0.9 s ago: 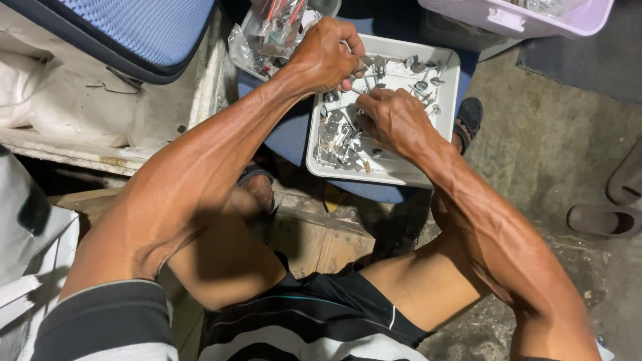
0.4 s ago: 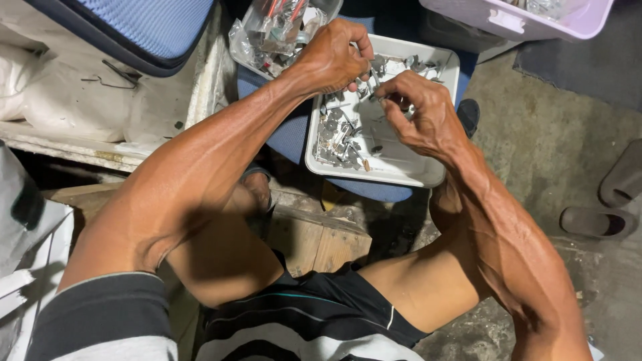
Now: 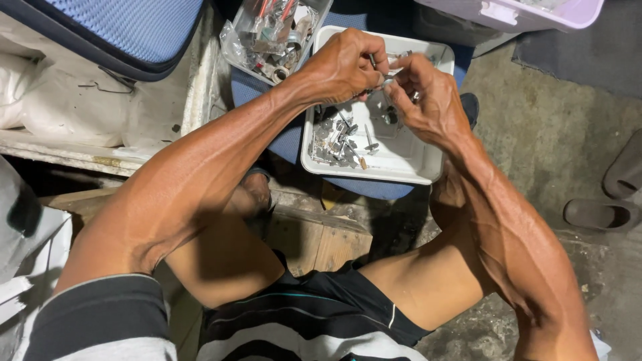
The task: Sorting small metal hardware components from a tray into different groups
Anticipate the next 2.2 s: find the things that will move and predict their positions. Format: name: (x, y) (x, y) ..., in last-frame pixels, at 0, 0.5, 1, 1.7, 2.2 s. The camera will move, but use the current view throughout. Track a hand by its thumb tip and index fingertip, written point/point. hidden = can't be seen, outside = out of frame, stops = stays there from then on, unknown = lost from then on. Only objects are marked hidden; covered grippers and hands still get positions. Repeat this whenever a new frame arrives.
small metal rotary bit: hidden hidden hidden (359, 134) (369, 98)
left hand: (377, 80)/(380, 80) (338, 64)/(334, 51) (327, 89)/(339, 87) (325, 86)/(332, 102) (339, 92)/(356, 96)
right hand: (391, 86)/(395, 72) (383, 98)/(370, 100) (346, 115)/(349, 108) (374, 135)/(380, 127) (370, 111)/(381, 105)

